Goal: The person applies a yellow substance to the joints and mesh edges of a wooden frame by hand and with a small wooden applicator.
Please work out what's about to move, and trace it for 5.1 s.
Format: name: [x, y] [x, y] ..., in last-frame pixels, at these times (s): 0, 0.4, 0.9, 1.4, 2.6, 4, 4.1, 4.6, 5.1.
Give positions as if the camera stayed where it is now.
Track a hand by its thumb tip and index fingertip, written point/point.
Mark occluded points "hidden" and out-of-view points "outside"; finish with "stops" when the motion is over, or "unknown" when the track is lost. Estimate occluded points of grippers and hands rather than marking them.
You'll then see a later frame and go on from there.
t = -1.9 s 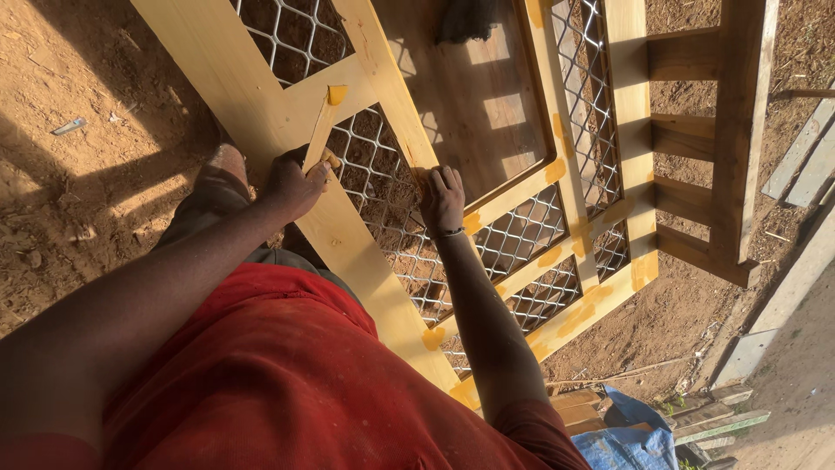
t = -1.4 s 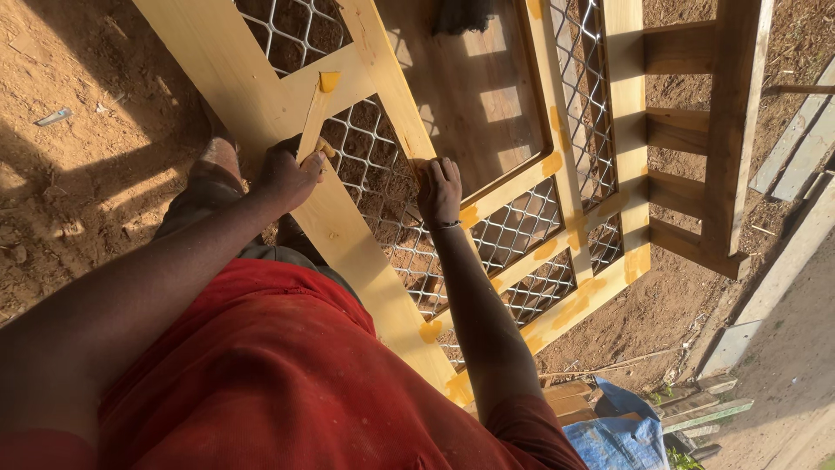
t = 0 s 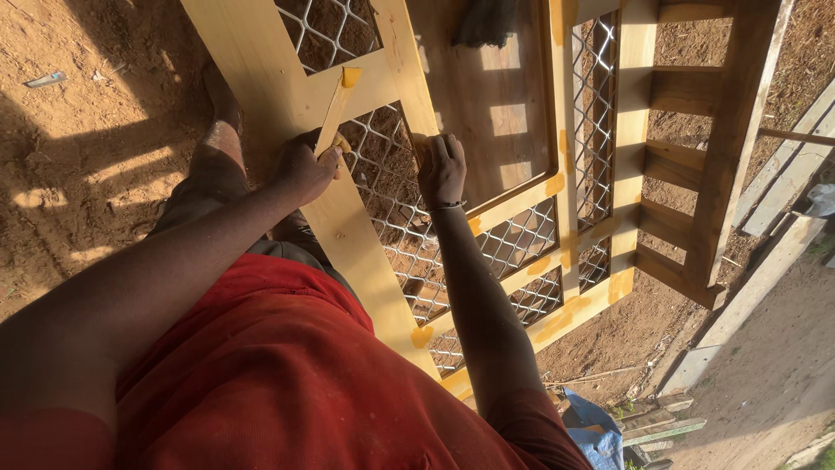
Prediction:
left hand: [340, 148]/[345, 147] [337, 149]/[341, 146] [340, 149]/[344, 145] [338, 141]/[340, 140] [347, 151]/[351, 154] [351, 159]/[355, 160] stops
right hand: [430, 145]/[430, 145] [428, 142]/[427, 141] [428, 139]/[429, 140] [432, 142]/[435, 147] [434, 153]/[437, 160] [436, 159]/[439, 162] stops

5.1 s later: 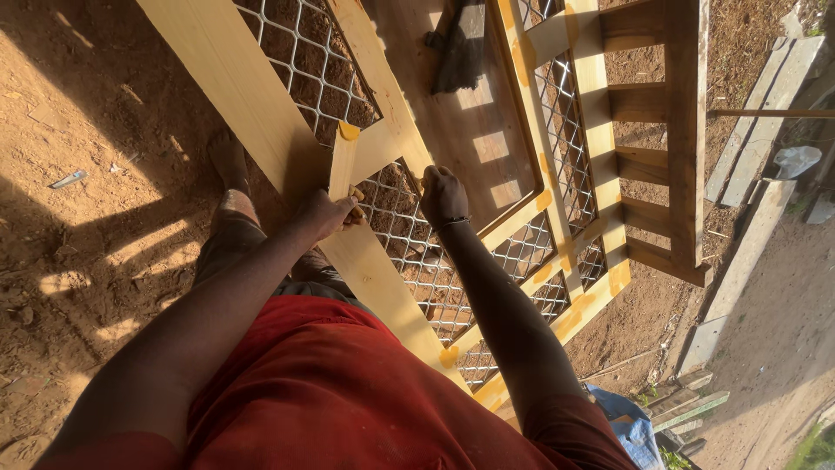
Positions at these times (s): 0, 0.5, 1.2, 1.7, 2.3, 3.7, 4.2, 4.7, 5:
left hand: [354, 197]/[361, 197] [350, 196]/[357, 198] [349, 199]/[356, 199] [344, 197]/[351, 198] [348, 195]/[331, 194] [391, 184]/[394, 177] [355, 120]/[361, 113] [364, 154]/[360, 142] [308, 113]/[296, 109]
right hand: [430, 181]/[431, 183] [434, 187]/[432, 187] [431, 190]/[431, 193] [448, 219]/[452, 222] [433, 256]/[435, 258] [420, 295]/[420, 295] [432, 286]/[433, 285] [398, 211]/[400, 210] [388, 145]/[392, 148]

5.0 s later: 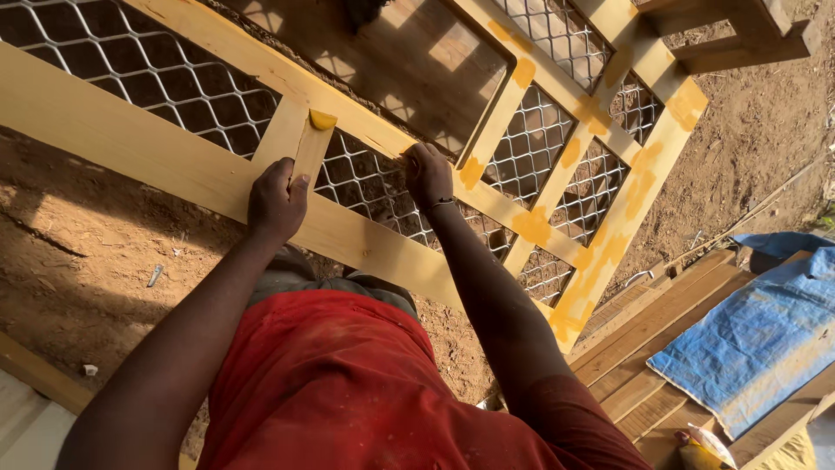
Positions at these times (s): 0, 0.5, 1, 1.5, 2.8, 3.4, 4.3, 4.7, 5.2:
left hand: [304, 177]/[292, 178] [308, 174]/[295, 175] [312, 166]/[304, 164] [317, 172]/[307, 173] [420, 170]/[421, 168] [390, 171]/[388, 168] [287, 123]/[278, 115] stops
right hand: [404, 156]/[409, 158] [405, 162]/[410, 163] [406, 135]/[411, 137] [406, 144]/[411, 148] [469, 162]/[472, 158] [467, 227]/[469, 222] [392, 123]/[399, 129] [386, 120]/[394, 122] [396, 123]/[402, 128]

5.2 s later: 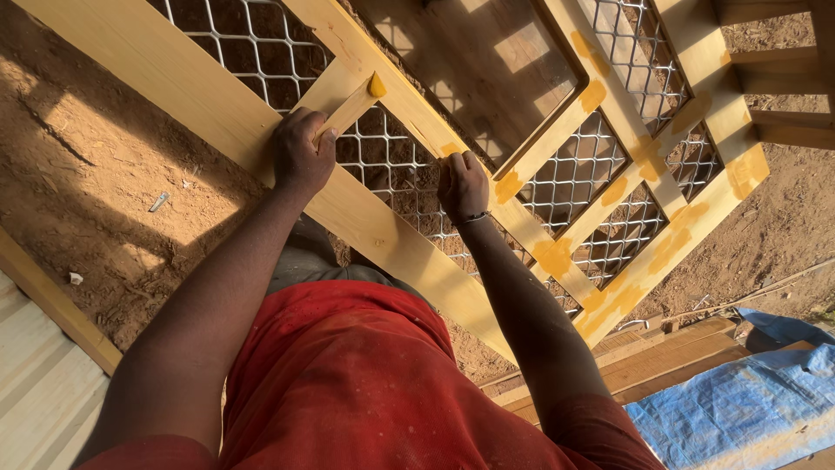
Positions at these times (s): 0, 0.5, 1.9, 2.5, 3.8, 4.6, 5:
right hand: [445, 158]/[449, 165] [452, 162]/[457, 169] [441, 167]/[448, 175] [440, 163]/[446, 168] [420, 139]/[429, 147] [424, 149]/[430, 155] [431, 153]/[435, 163]

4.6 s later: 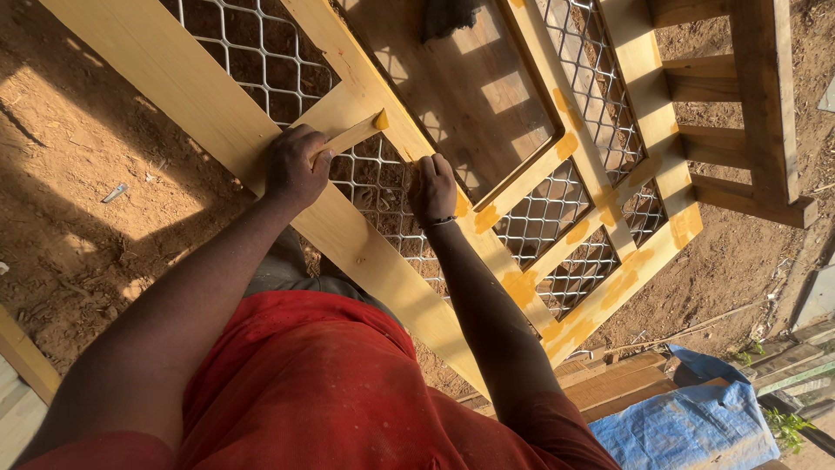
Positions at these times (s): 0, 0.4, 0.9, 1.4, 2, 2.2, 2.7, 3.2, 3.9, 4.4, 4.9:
left hand: [330, 153]/[324, 144] [330, 154]/[326, 145] [331, 162]/[327, 153] [331, 160]/[328, 149] [396, 163]/[392, 163] [427, 242]/[421, 245] [228, 105]/[218, 99] [217, 81]/[219, 83] [351, 42]/[355, 31] [299, 28]/[292, 29] [301, 33]/[294, 34]
right hand: [417, 165]/[422, 170] [424, 169]/[427, 178] [412, 158]/[418, 167] [415, 161]/[421, 170] [477, 237]/[479, 243] [502, 245]/[502, 248] [382, 159]/[386, 159] [426, 71]/[429, 71] [445, 135]/[448, 132] [457, 155]/[461, 148] [474, 162]/[480, 160]

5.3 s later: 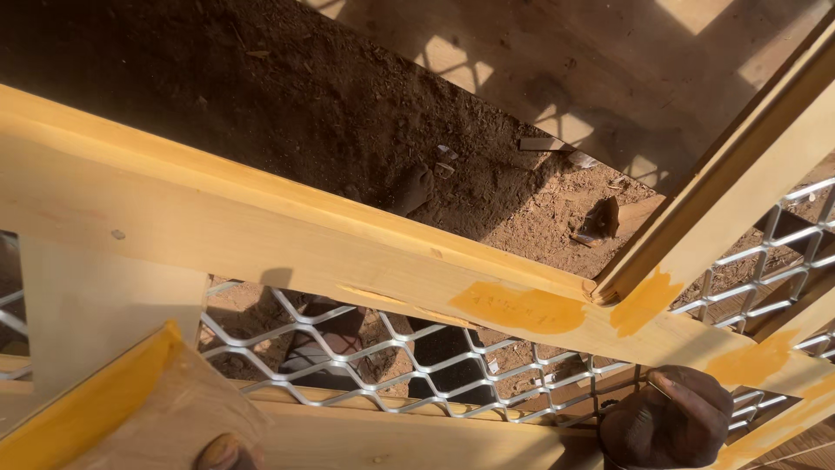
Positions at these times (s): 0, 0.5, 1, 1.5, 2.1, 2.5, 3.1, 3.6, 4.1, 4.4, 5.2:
left hand: [244, 334]/[236, 334] [242, 364]/[233, 364] outside outside outside outside outside outside outside unknown
right hand: [654, 394]/[672, 388] [609, 356]/[617, 351] outside outside outside outside outside outside outside outside outside

